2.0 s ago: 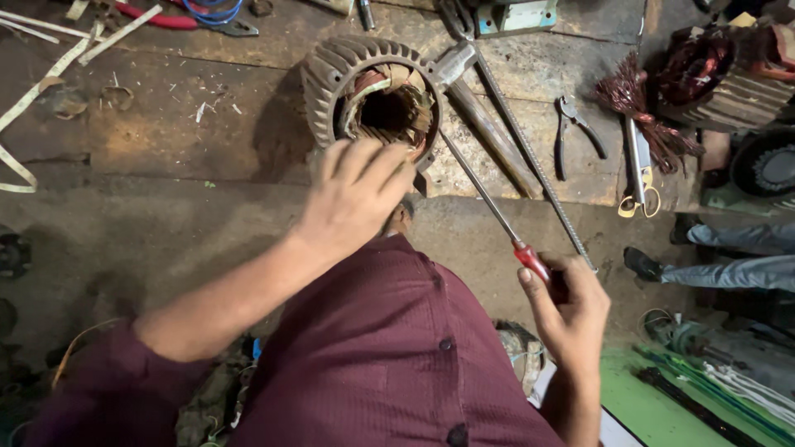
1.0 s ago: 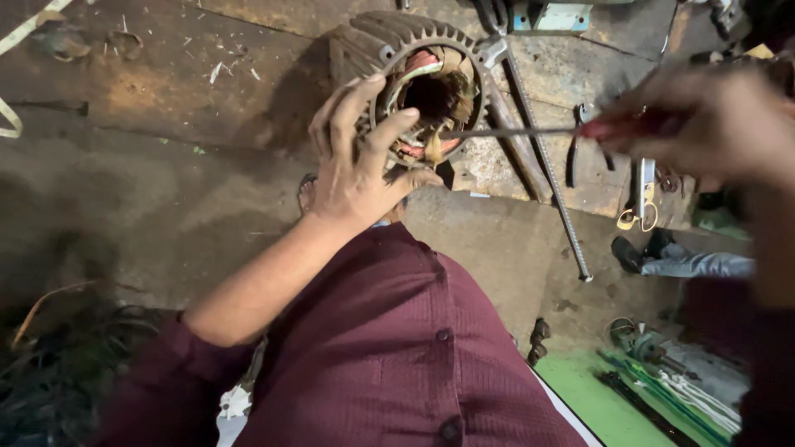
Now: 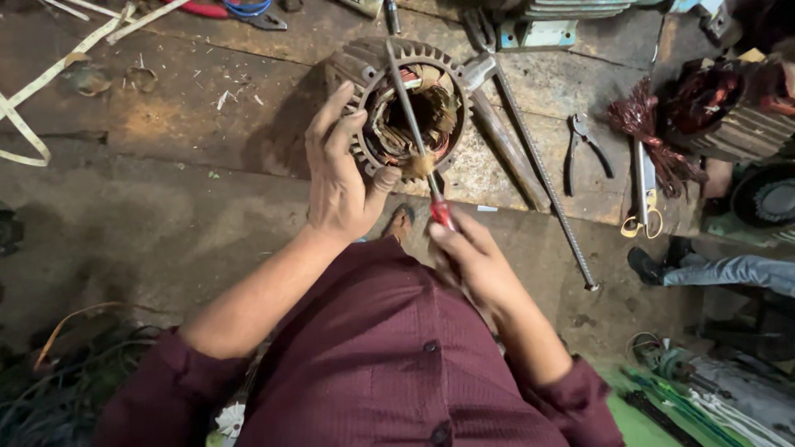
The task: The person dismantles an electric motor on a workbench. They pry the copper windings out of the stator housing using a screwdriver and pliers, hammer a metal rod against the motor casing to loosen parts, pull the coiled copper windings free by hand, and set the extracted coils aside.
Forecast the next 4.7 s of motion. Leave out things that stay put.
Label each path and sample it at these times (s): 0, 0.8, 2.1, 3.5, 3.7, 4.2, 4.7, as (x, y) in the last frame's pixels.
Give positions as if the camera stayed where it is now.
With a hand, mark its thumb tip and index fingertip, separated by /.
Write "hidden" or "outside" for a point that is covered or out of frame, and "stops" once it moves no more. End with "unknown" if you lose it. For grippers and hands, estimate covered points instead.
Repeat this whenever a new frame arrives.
ribbed motor stator housing: (401, 106) (397, 111) (401, 127) (403, 120) (399, 121) (398, 127) (401, 116)
red-handled screwdriver: (424, 155) (570, 221) (496, 222) (433, 231) (431, 224) (414, 199) (427, 161)
curled brown insulation scrap: (422, 164) (411, 186) (242, 69) stops
left hand: (398, 170)/(356, 114) (418, 193)/(415, 184) (456, 77)/(446, 39) (446, 87)/(442, 50) (445, 90)/(446, 43) (453, 95)/(445, 39) (453, 58)/(447, 31)
right hand: (433, 222)/(429, 230) (558, 264)/(536, 260) (549, 277)/(550, 239) (437, 305)/(452, 271) (432, 288)/(448, 257) (421, 254)/(452, 245) (450, 189)/(490, 189)

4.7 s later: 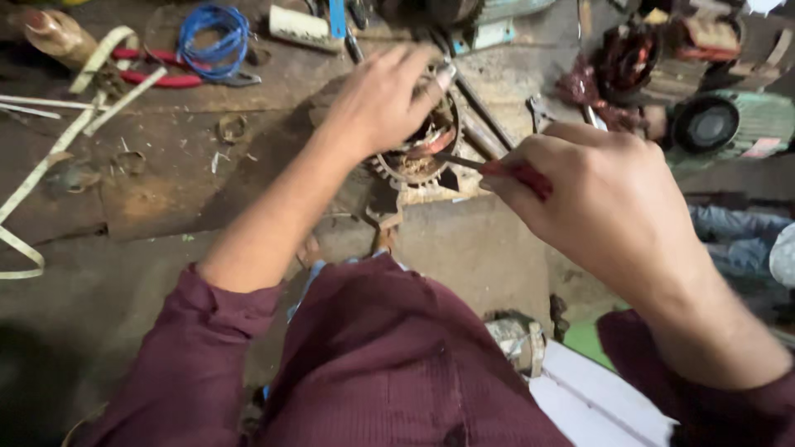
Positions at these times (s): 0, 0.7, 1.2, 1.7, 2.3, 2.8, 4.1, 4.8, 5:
ribbed motor stator housing: (407, 134) (415, 123) (415, 123) (433, 135) (408, 135) (368, 123) (347, 127) (353, 124) (356, 122)
red-handled screwdriver: (478, 166) (553, 139) (543, 127) (533, 116) stops
forked steel rebar rod: (484, 118) (484, 118) (484, 118) (484, 118) (484, 118) (484, 118) (498, 205) (508, 187) (510, 175)
left hand: (447, 76)/(432, 54) (385, 115)/(383, 105) (350, 102)/(291, 37) (386, 116)/(387, 71) (377, 161)/(406, 136) (287, 82)/(322, 73) (268, 97)/(211, 92) (284, 99)/(293, 97) (287, 95)/(295, 92)
right hand: (494, 184)/(524, 176) (589, 167)/(591, 161) (528, 91)/(523, 75) (440, 106)/(424, 72) (448, 123)/(450, 95) (443, 206)/(450, 168) (561, 253)/(571, 257) (578, 222)/(588, 212) (577, 204)/(588, 192)

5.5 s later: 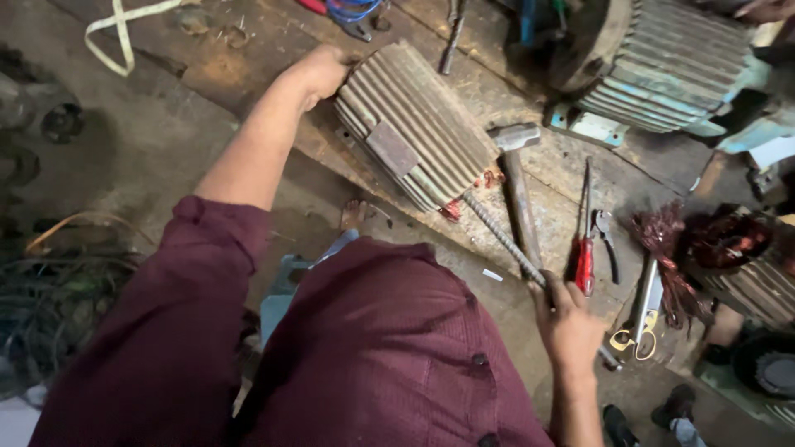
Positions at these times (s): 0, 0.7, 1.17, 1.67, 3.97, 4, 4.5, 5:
ribbed motor stator housing: (416, 125) (386, 135) (380, 136) (375, 136) (381, 128) (381, 128) (403, 132) (412, 133)
forked steel rebar rod: (497, 232) (493, 247) (500, 243) (499, 260) (500, 259) (502, 262) (507, 236) (498, 244)
left hand: (373, 67)/(373, 70) (358, 66)/(373, 71) (368, 78)/(379, 81) (354, 87)/(364, 87) unknown
right hand: (534, 286)/(549, 272) (527, 312)/(547, 305) (524, 305)/(542, 292) (512, 318)/(529, 303) (507, 308)/(523, 293) (508, 308)/(525, 293) (538, 285)/(553, 268) (532, 297)/(547, 288)

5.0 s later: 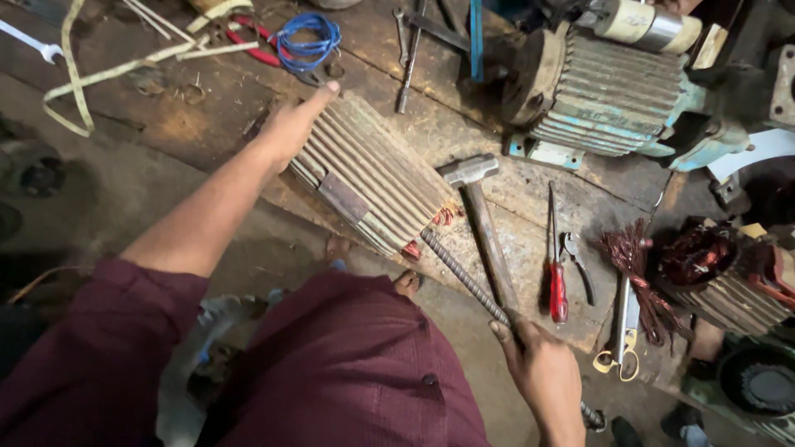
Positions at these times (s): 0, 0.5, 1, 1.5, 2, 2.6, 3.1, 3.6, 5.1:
ribbed motor stator housing: (370, 171) (371, 175) (373, 182) (366, 182) (392, 187) (357, 167) (359, 180) (351, 173) (328, 154)
forked steel rebar rod: (462, 276) (460, 260) (466, 261) (476, 281) (493, 281) (488, 277) (467, 261) (462, 245) (454, 237)
wooden-handled hammer: (487, 236) (487, 236) (487, 236) (487, 236) (503, 197) (608, 335) outside (519, 426) hidden
left hand: (329, 87)/(330, 107) (328, 87)/(286, 86) (321, 107)/(288, 95) (447, 261)/(444, 249) (464, 260)/(465, 251) (442, 250)/(442, 238) (432, 256)/(436, 229) (425, 243)/(429, 221) (420, 232)/(423, 207)
right hand: (500, 327)/(516, 316) (479, 290)/(492, 272) (490, 287)/(503, 272) (490, 297)/(505, 288) (505, 245)/(511, 237) (566, 374)/(602, 381) outside (512, 430)/(507, 427) unknown

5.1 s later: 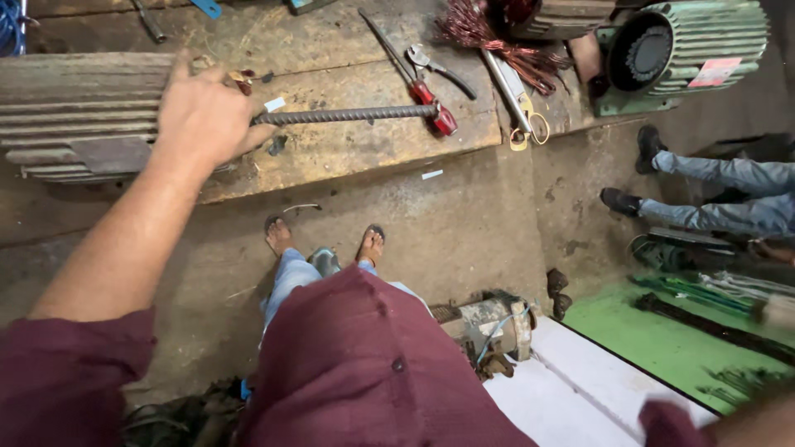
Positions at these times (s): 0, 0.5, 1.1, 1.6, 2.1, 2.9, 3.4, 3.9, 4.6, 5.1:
ribbed motor stator housing: (93, 118) (64, 116) (64, 113) (50, 110) (26, 103) (27, 107) outside (7, 104) outside (76, 113)
forked steel rebar rod: (304, 117) (285, 116) (287, 127) (269, 118) (249, 125) (257, 124) (235, 125) (243, 129) (201, 126) (195, 129)
wooden-handled hammer: hidden (537, 238) (448, 197) (443, 207) (439, 216) (438, 248) (437, 266) (651, 261) (388, 164) (371, 152)
left hand: (267, 134)/(251, 109) (235, 137)/(212, 114) (237, 139)/(213, 117) (223, 133)/(200, 117) (203, 127)/(190, 113) (218, 138)/(198, 118) (201, 140)/(168, 121) (213, 144)/(178, 124) (167, 89)/(160, 80) unknown

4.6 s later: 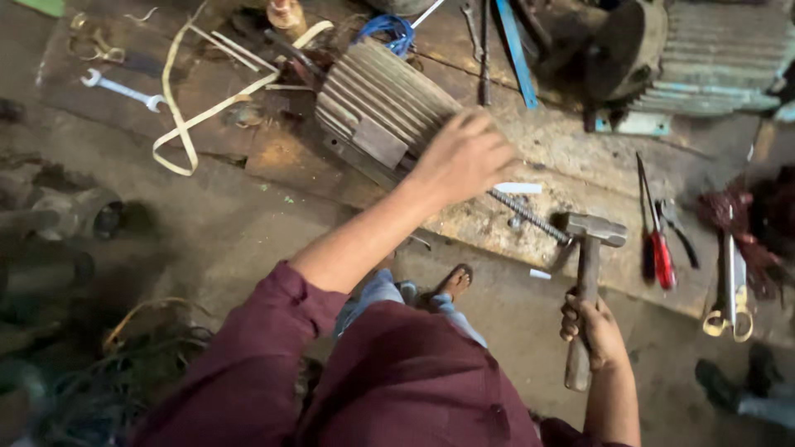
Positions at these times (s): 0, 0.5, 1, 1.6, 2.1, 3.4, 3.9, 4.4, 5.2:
ribbed motor stator housing: (391, 112) (418, 143) (440, 169) (505, 184) (495, 179) (448, 175) (441, 168) (441, 170) (429, 162)
forked steel rebar rod: (507, 201) (471, 187) (536, 224) (628, 267) (624, 265) (571, 237) (555, 230) (559, 237) (549, 230)
wooden-handled hammer: (586, 286) (599, 278) (599, 278) (599, 278) (599, 278) hidden outside outside outside
right hand: (571, 297)/(571, 296) (563, 247)/(561, 231) (624, 266)/(619, 257) (680, 284)/(680, 289) (662, 297)/(633, 284) unknown

